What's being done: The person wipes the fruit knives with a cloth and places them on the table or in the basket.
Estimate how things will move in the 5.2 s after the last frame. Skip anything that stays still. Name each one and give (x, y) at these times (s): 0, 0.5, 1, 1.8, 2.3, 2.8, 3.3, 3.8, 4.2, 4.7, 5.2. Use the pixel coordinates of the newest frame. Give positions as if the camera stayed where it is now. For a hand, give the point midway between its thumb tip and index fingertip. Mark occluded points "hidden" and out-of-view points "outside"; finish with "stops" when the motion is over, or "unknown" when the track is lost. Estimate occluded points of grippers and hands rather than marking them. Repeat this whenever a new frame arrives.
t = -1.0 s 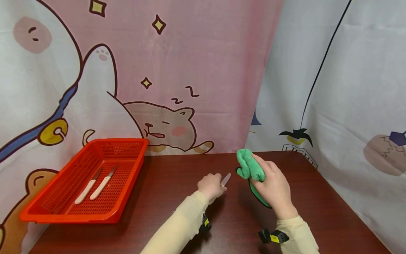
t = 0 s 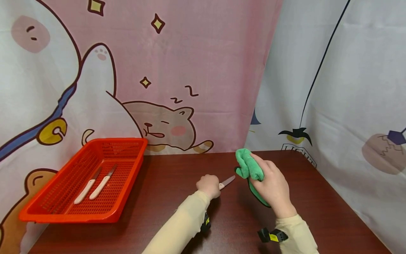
white-handled fruit knife: (221, 186) (223, 185) (220, 182) (216, 172) (212, 167) (206, 169) (207, 168) (202, 169) (201, 167) (197, 166) (195, 164)
green cloth: (249, 167) (249, 167) (250, 167) (249, 167) (236, 170) (223, 177) (218, 176) (218, 170) (225, 162) (232, 157) (218, 165)
left hand: (224, 190) (224, 188) (220, 189) (219, 178) (217, 174) (212, 174) (212, 175) (209, 173) (207, 173) (203, 171) (201, 169)
right hand: (256, 166) (256, 166) (257, 166) (256, 166) (245, 169) (233, 177) (226, 176) (225, 170) (234, 162) (240, 158) (227, 165)

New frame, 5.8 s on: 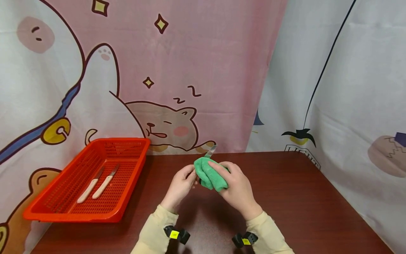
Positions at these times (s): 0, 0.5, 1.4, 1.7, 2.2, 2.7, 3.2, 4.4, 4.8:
green cloth: (211, 174) (213, 172) (232, 160) (240, 157) (238, 157) (220, 166) (211, 173) (231, 161) (234, 160)
right hand: (217, 174) (221, 171) (241, 161) (249, 157) (246, 157) (231, 167) (220, 173) (241, 162) (243, 160)

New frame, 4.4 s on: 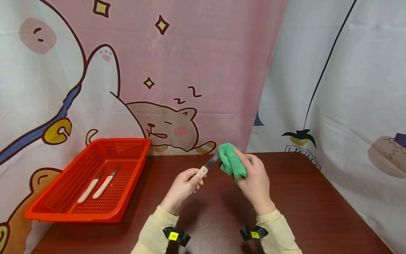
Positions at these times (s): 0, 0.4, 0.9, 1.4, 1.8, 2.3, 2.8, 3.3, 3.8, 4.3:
white-handled fruit knife: (203, 171) (200, 167) (193, 163) (195, 164) (198, 165) (200, 166) (200, 166) (201, 164) (200, 165) (197, 163)
green cloth: (232, 162) (234, 160) (232, 161) (226, 164) (215, 170) (212, 172) (215, 171) (228, 164) (232, 162) (241, 158)
left hand: (209, 177) (206, 174) (196, 169) (194, 168) (195, 167) (198, 167) (199, 165) stops
right hand: (241, 162) (243, 161) (241, 162) (236, 164) (225, 170) (221, 172) (225, 170) (236, 164) (242, 162) (249, 158)

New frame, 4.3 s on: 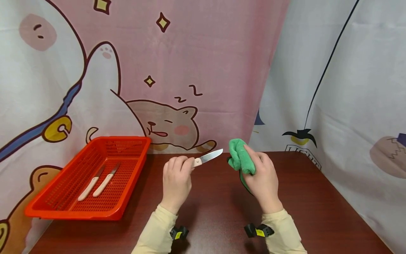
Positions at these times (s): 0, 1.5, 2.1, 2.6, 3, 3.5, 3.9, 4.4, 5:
green cloth: (241, 157) (212, 172) (227, 164) (237, 160) (243, 157) (236, 159) (216, 170) (212, 173) (223, 167)
right hand: (249, 158) (222, 173) (236, 165) (245, 160) (251, 158) (244, 161) (226, 171) (222, 174) (232, 168)

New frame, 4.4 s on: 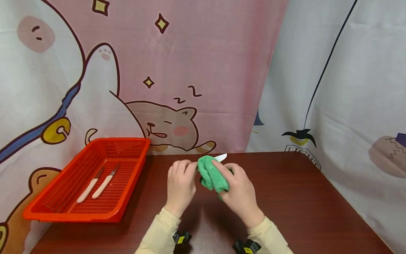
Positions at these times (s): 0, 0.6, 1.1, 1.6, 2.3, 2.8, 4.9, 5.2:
white-handled fruit knife: (199, 166) (200, 166) (199, 165) (199, 164) (177, 147) (139, 134) (116, 177) (115, 180)
green cloth: (212, 174) (223, 168) (232, 163) (241, 159) (240, 160) (242, 160) hidden (244, 159)
left hand: (200, 167) (200, 167) (200, 165) (198, 165) (177, 152) (141, 138) (118, 177) (119, 174)
right hand: (222, 175) (232, 168) (241, 164) (249, 160) stops

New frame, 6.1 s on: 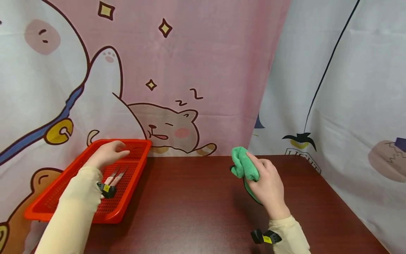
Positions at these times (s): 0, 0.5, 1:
green cloth: (244, 164) (230, 176) (218, 190)
left hand: (132, 151) (147, 151) (160, 159)
right hand: (252, 165) (239, 176) (225, 189)

